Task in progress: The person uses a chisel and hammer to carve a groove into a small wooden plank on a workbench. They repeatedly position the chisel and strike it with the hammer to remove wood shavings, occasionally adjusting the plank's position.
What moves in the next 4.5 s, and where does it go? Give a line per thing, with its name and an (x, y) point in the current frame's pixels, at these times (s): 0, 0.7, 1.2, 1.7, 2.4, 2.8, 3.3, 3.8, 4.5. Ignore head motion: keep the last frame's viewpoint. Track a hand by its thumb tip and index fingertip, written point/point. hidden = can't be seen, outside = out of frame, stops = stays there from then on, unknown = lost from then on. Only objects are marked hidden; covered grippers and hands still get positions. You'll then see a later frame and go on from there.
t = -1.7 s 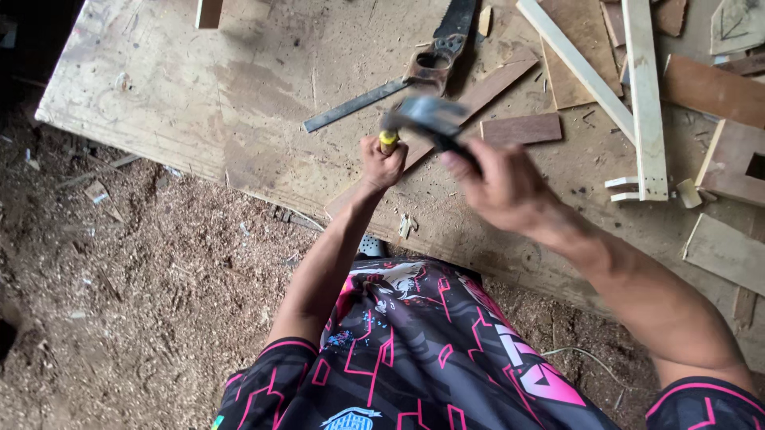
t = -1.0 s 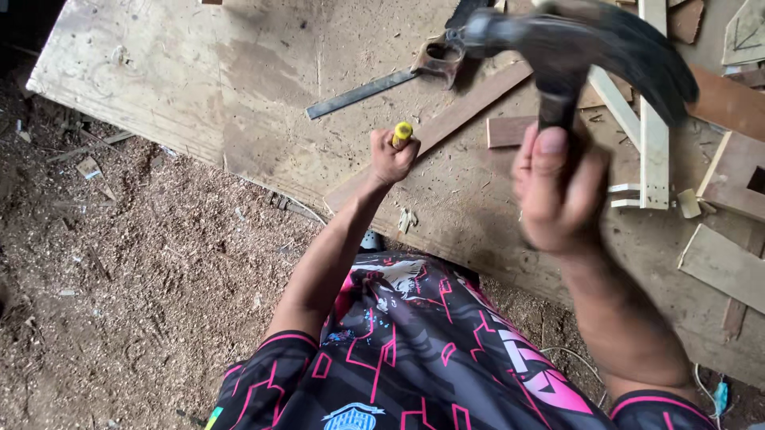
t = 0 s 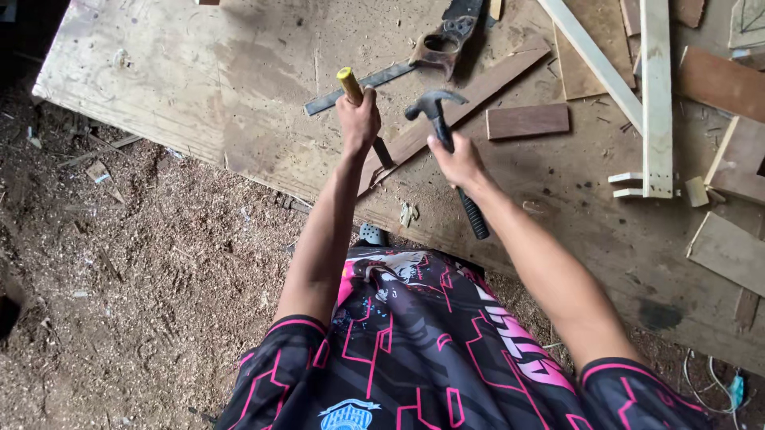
yellow-handled chisel: (365, 118) (357, 142) (388, 135) (353, 175) (355, 174) (354, 167) (343, 106) (330, 143) (330, 143)
black-handled claw hammer: (449, 153) (439, 169) (439, 166) (440, 167) (442, 169) (447, 151) (455, 134) (413, 175) (416, 158)
long reddish-brown wooden plank: (452, 115) (456, 114) (452, 114) (456, 114) (450, 120) (461, 110) (453, 128) (449, 133) (452, 136)
left hand: (370, 86)/(367, 107) (363, 114)/(358, 129) (406, 133)/(394, 145) (405, 169)/(385, 160) (403, 176)/(385, 159) (388, 152)/(386, 154) (345, 101)/(334, 81) (352, 180)/(349, 168) (354, 178)/(351, 165)
right hand: (429, 139)/(438, 155) (424, 149)/(427, 162) (424, 149)/(429, 163) (424, 150)/(427, 161) (424, 152)/(428, 160) (426, 150)/(432, 133) (441, 129)/(447, 126) (410, 180)/(417, 190) (414, 170)/(415, 173)

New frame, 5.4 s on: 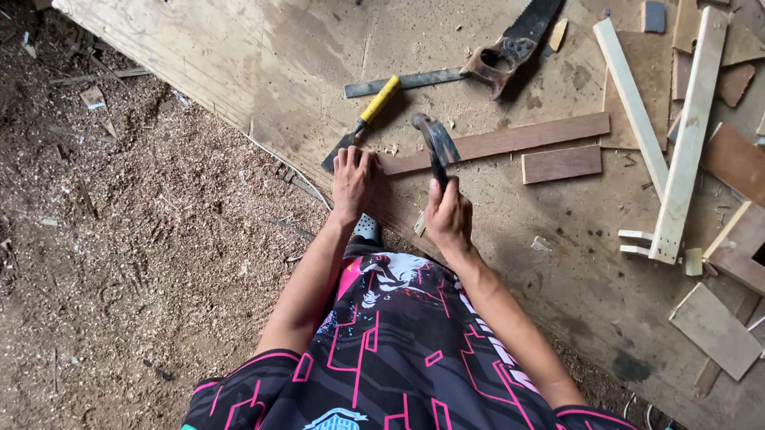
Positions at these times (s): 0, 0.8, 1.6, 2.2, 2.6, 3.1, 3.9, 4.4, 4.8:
black-handled claw hammer: (441, 173) (452, 169) (458, 164) (429, 179) (425, 178) (468, 180) (442, 189) (451, 191) (454, 186)
right hand: (435, 180)/(436, 185) (440, 188)/(446, 181) (448, 177)/(444, 183) (424, 184)/(426, 193) (423, 182)/(428, 191) (464, 187)/(464, 199) (438, 199)/(442, 206) (444, 197)/(445, 205) (444, 199)/(452, 193)

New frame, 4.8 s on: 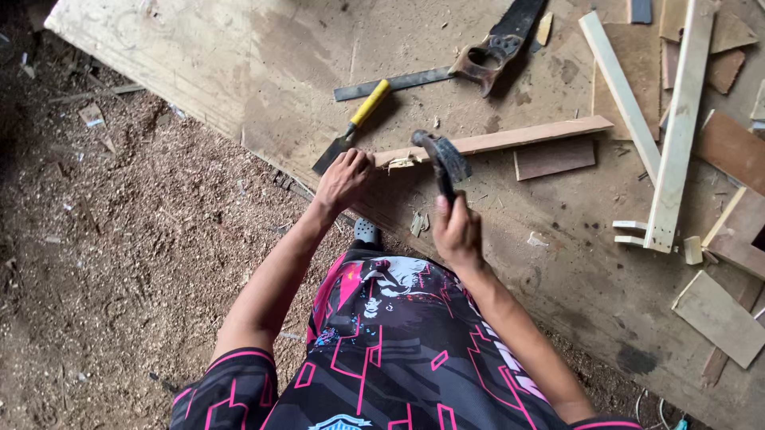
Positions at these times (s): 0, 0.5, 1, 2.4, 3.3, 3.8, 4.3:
black-handled claw hammer: (446, 185) (436, 195) (449, 185) (444, 182) (448, 193) (478, 208) (516, 231)
left hand: (364, 172)/(370, 152) (362, 169)/(367, 157) (368, 162)/(366, 162) (370, 167)/(366, 163) (374, 172)/(371, 168) (409, 163)/(393, 138) (392, 165)/(389, 161)
right hand: (437, 199)/(444, 193) (432, 198)/(439, 204) (438, 197)/(440, 200) (436, 185)/(440, 193) (442, 197)/(447, 204) (465, 211)/(470, 223) (502, 237)/(509, 245)

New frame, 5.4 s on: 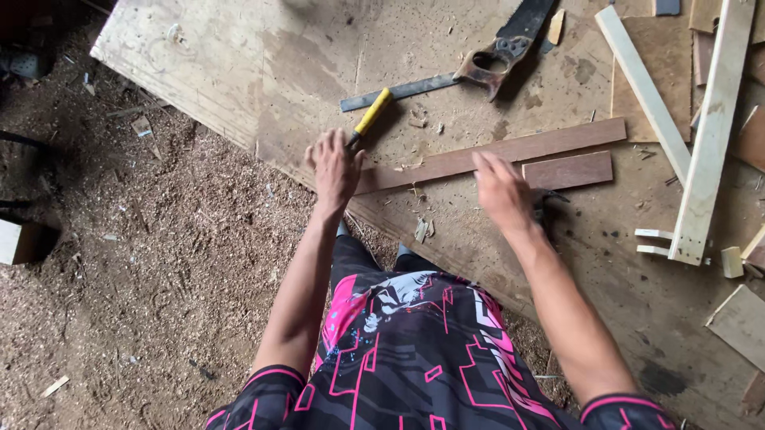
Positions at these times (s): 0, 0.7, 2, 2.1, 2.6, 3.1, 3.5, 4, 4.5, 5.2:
yellow-handled chisel: (356, 135) (317, 95) (360, 132) (361, 129) (362, 137) (356, 135) (357, 129) (363, 128) (351, 130) (335, 152)
black-handled claw hammer: (544, 221) (544, 221) (544, 221) (544, 221) (544, 221) (532, 242) (467, 194) (387, 186) (439, 161) (461, 171)
long reddish-brown wooden plank: (483, 156) (477, 160) (470, 148) (470, 149) (473, 145) (457, 151) (457, 151) (457, 151) (457, 151) (460, 143)
left hand: (364, 153)/(341, 128) (329, 86)/(328, 76) (380, 113)/(374, 120) (376, 105)/(373, 125) (374, 113)/(371, 140) (369, 109)/(372, 132) (374, 109)/(374, 131) (381, 111)/(381, 132) (363, 99)/(365, 113) (333, 135)/(341, 153)
right hand: (477, 169)/(474, 152) (438, 183)/(439, 164) (428, 160)/(422, 146) (428, 161)/(422, 146) (432, 160)/(435, 140) (518, 222)/(531, 220) (473, 188)/(477, 179) (416, 152)/(432, 155) (436, 137)/(450, 149) (447, 149)/(455, 160)

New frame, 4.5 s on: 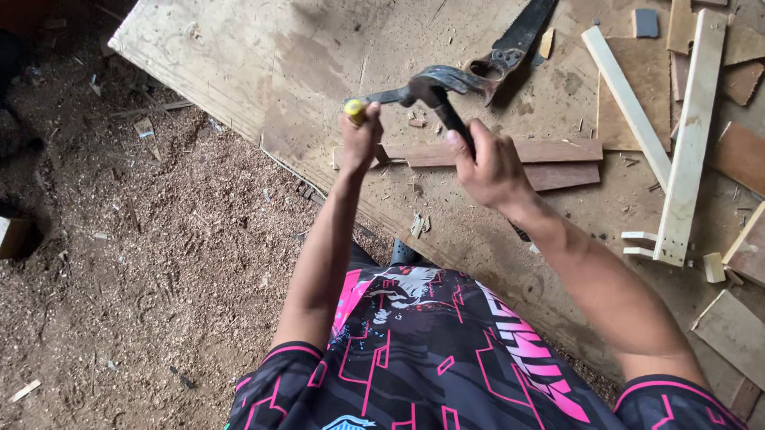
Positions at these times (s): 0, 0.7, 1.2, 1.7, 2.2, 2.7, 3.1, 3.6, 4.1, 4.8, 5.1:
yellow-handled chisel: (366, 131) (350, 151) (375, 138) (376, 141) (388, 137) (394, 132) (397, 139) (399, 131) (397, 113) (375, 126) (370, 129)
black-handled claw hammer: (466, 141) (469, 175) (468, 169) (470, 164) (479, 139) (475, 135) (457, 148) (503, 114) (483, 152) (470, 171) (470, 178)
left hand: (378, 104)/(379, 118) (349, 134)/(354, 154) (395, 128)/(391, 145) (394, 131)/(390, 145) (407, 124)/(400, 144) (413, 120)/(408, 130) (414, 123)/(413, 127) (418, 124)/(414, 138) (418, 102)/(410, 120) (388, 90)/(385, 104) (381, 101)/(378, 114)
right hand: (452, 135)/(463, 149) (453, 158)/(460, 169) (455, 160)/(458, 174) (454, 155)/(459, 162) (474, 145)/(472, 146) (474, 142)/(477, 145) (454, 151)/(467, 143) (487, 143)/(500, 120) (468, 131)/(471, 149) (457, 153)/(463, 160) (457, 155)/(463, 156)

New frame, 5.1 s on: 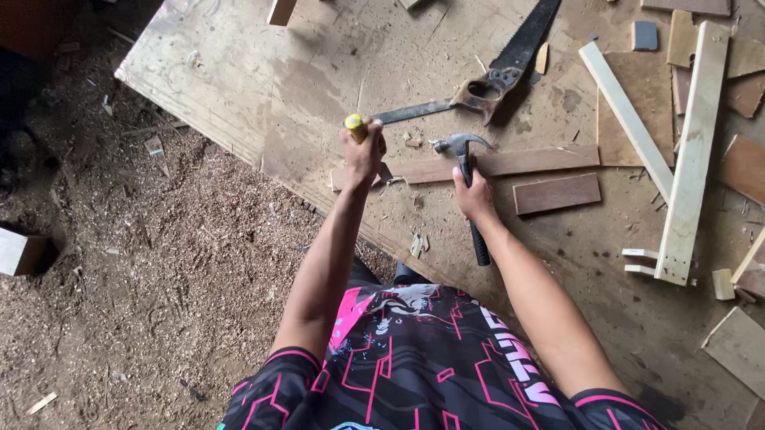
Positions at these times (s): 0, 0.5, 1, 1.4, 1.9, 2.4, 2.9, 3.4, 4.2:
yellow-handled chisel: (368, 146) (379, 147) (390, 149) (389, 142) (395, 148) (395, 141) (391, 129) (382, 120) (352, 139)
black-handled claw hammer: (470, 190) (468, 187) (472, 169) (443, 149) (445, 148) (486, 108) (479, 159) (475, 185) (469, 193)
left hand: (378, 118)/(376, 131) (396, 142)/(392, 152) (408, 143)/(403, 155) (409, 138)/(406, 148) (410, 135)/(408, 140) (414, 144)/(410, 153) (411, 117)/(405, 136) (392, 85)/(389, 109) (335, 92)/(340, 109)
right hand: (457, 168)/(463, 168) (455, 167)/(460, 175) (463, 155)/(463, 172) (436, 155)/(451, 167) (444, 156)/(454, 147) (476, 131)/(480, 124) (461, 150)/(469, 172) (457, 168)/(462, 179) (454, 173)/(456, 181)

